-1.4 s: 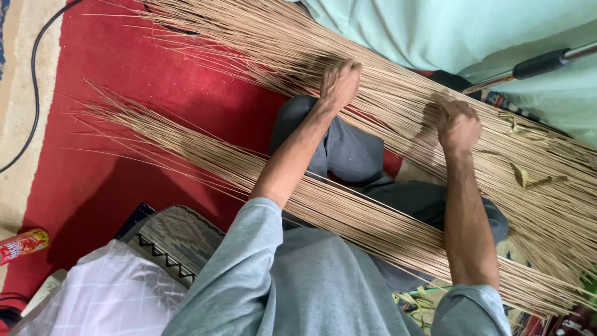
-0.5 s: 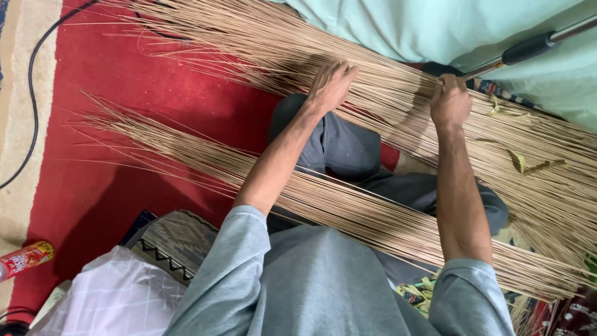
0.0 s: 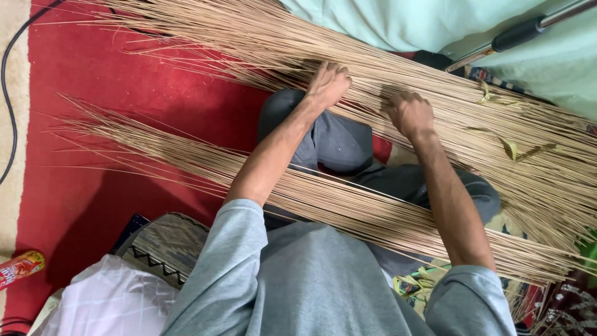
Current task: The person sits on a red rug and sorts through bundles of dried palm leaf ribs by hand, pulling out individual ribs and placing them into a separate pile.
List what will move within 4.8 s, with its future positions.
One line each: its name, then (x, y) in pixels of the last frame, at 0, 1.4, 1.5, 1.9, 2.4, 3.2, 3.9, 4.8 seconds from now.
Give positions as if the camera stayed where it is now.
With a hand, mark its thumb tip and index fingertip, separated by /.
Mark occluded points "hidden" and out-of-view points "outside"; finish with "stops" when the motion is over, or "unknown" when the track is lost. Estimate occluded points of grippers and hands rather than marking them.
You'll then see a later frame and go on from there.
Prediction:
thin dried palm leaf rib: hidden (438, 152) (427, 160) (448, 190) (422, 179) (366, 172) (359, 174) (323, 153)
left hand: (337, 86)/(342, 84) (294, 113)/(311, 96) (295, 121)/(312, 106) (328, 167)/(338, 145) (296, 157)/(306, 150) (333, 166)/(339, 152) (351, 171)/(361, 167) (312, 151)/(320, 148)
right hand: (391, 110)/(394, 103) (455, 152)/(458, 141) (423, 159)/(432, 150) (375, 175)/(370, 174) (390, 171)/(382, 169) (393, 178)/(389, 177) (396, 183)/(393, 183) (439, 185)/(435, 185)

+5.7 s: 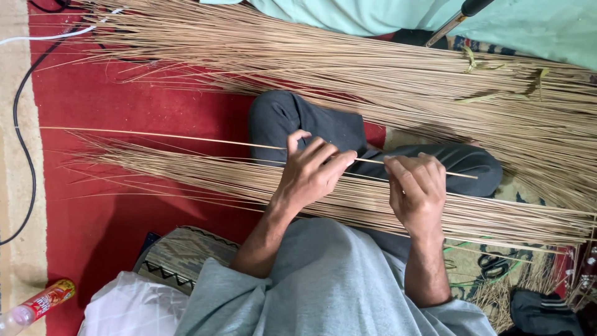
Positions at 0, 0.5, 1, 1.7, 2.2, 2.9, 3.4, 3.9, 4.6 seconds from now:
thin dried palm leaf rib: (271, 147) (273, 144) (276, 150) (311, 157) (353, 174) (357, 174) hidden hidden hidden
left hand: (347, 159)/(355, 154) (301, 152)/(302, 148) (331, 163)/(334, 162) (328, 162)/(329, 159) (348, 175)/(349, 174) (305, 173)/(305, 169) (341, 109)/(340, 109) (338, 101)/(341, 92) (336, 97)/(339, 94)
right hand: (390, 163)/(385, 161) (422, 170)/(413, 168) (403, 174)/(399, 171) (403, 178)/(398, 176) (380, 183)/(376, 182) (395, 186)/(394, 183) (393, 121)/(393, 115) (395, 100)/(393, 93) (391, 114)/(390, 111)

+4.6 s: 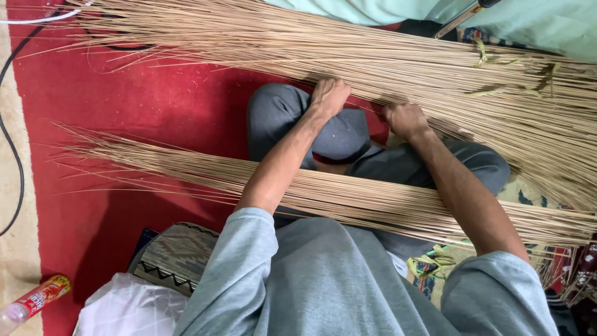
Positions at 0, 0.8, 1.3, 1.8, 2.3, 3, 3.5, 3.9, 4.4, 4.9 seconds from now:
thin dried palm leaf rib: hidden (407, 87) (366, 115) (385, 152) (404, 170) (372, 172) (370, 178) (362, 175) (350, 167) (339, 163)
left hand: (338, 97)/(341, 95) (295, 98)/(297, 89) (309, 161)/(327, 157) (278, 180)/(312, 177) (336, 167)/(354, 162) (301, 158)/(319, 159) (336, 169)/(348, 168) (338, 175)/(345, 159) (313, 167)/(316, 155) (307, 158)/(315, 157)
right hand: (393, 117)/(392, 113) (559, 55)/(545, 61) (373, 144)/(370, 127) (356, 157)/(350, 153) (360, 173)/(358, 170) (394, 172)/(386, 166) (393, 178)/(380, 177) (401, 174)/(391, 176) (416, 171)/(408, 171) (416, 170)/(410, 170)

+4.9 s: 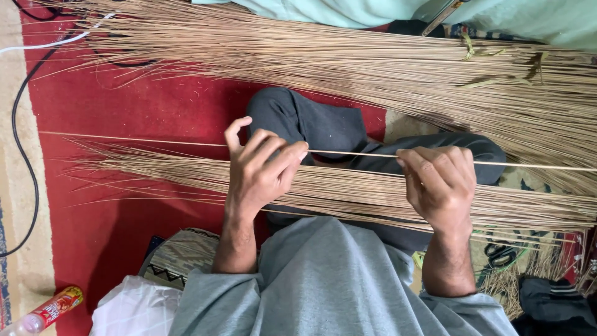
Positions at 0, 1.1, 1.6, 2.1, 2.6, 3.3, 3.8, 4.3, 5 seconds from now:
thin dried palm leaf rib: (331, 152) (299, 150) (276, 152) (270, 153) (288, 155) (301, 159) (326, 169) (346, 170) (351, 169)
left hand: (300, 148)/(307, 147) (317, 151)/(322, 149) (323, 155)/(320, 154) (340, 164)/(337, 158) (343, 163)/(339, 162) (338, 167)/(333, 161) (345, 171)/(340, 169) (338, 170)/(334, 171) (329, 168)/(327, 167)
right hand: (407, 154)/(401, 154) (406, 155)/(397, 156) (414, 158)/(406, 160) (397, 166)/(390, 164) (384, 169)/(380, 168) (391, 173)/(388, 172) (374, 179)/(371, 178) (376, 180)/(373, 179) (381, 180)/(377, 179)

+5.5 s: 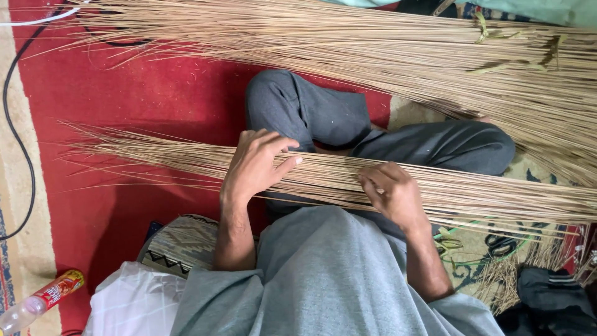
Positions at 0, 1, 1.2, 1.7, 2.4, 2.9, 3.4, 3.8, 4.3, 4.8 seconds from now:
thin dried palm leaf rib: hidden hidden hidden hidden (338, 29) (356, 131) (343, 106) (345, 129) (339, 127) (327, 131)
left hand: (297, 160)/(296, 149) (332, 80)/(329, 81) (335, 78)/(331, 79) (339, 61)/(338, 39) (288, 105)/(290, 98) (322, 135)/(330, 130) (261, 130)/(260, 128) (294, 145)/(274, 119) (247, 139)/(253, 131) (256, 128)/(266, 125)
right hand: (363, 177)/(361, 176) (386, 87)/(383, 89) (385, 81)/(383, 81) (424, 54)/(416, 53) (439, 45)/(453, 13) (341, 135)/(335, 126) (446, 61)/(434, 77) (369, 106)/(361, 111) (400, 99)/(398, 104) (393, 123)/(393, 125)

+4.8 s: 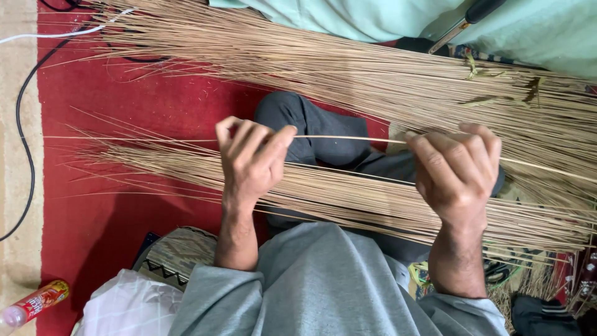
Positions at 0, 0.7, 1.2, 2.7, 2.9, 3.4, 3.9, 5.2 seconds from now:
thin dried palm leaf rib: (350, 138) (345, 137) (335, 139) (311, 148) (299, 147) (320, 153) (350, 162) hidden
left hand: (284, 131)/(293, 130) (276, 126)/(286, 124) (293, 132)/(302, 132) (352, 157)/(359, 148) (346, 153)/(356, 155) (340, 158)/(342, 157) (342, 163)/(343, 161) (328, 174)/(324, 172)
right hand: (411, 135)/(412, 136) (429, 146)/(428, 144) (440, 151)/(436, 150) (426, 166)/(415, 163) (420, 165)/(411, 163) (422, 170)/(418, 168) (423, 174)/(415, 171) (408, 184)/(410, 181)

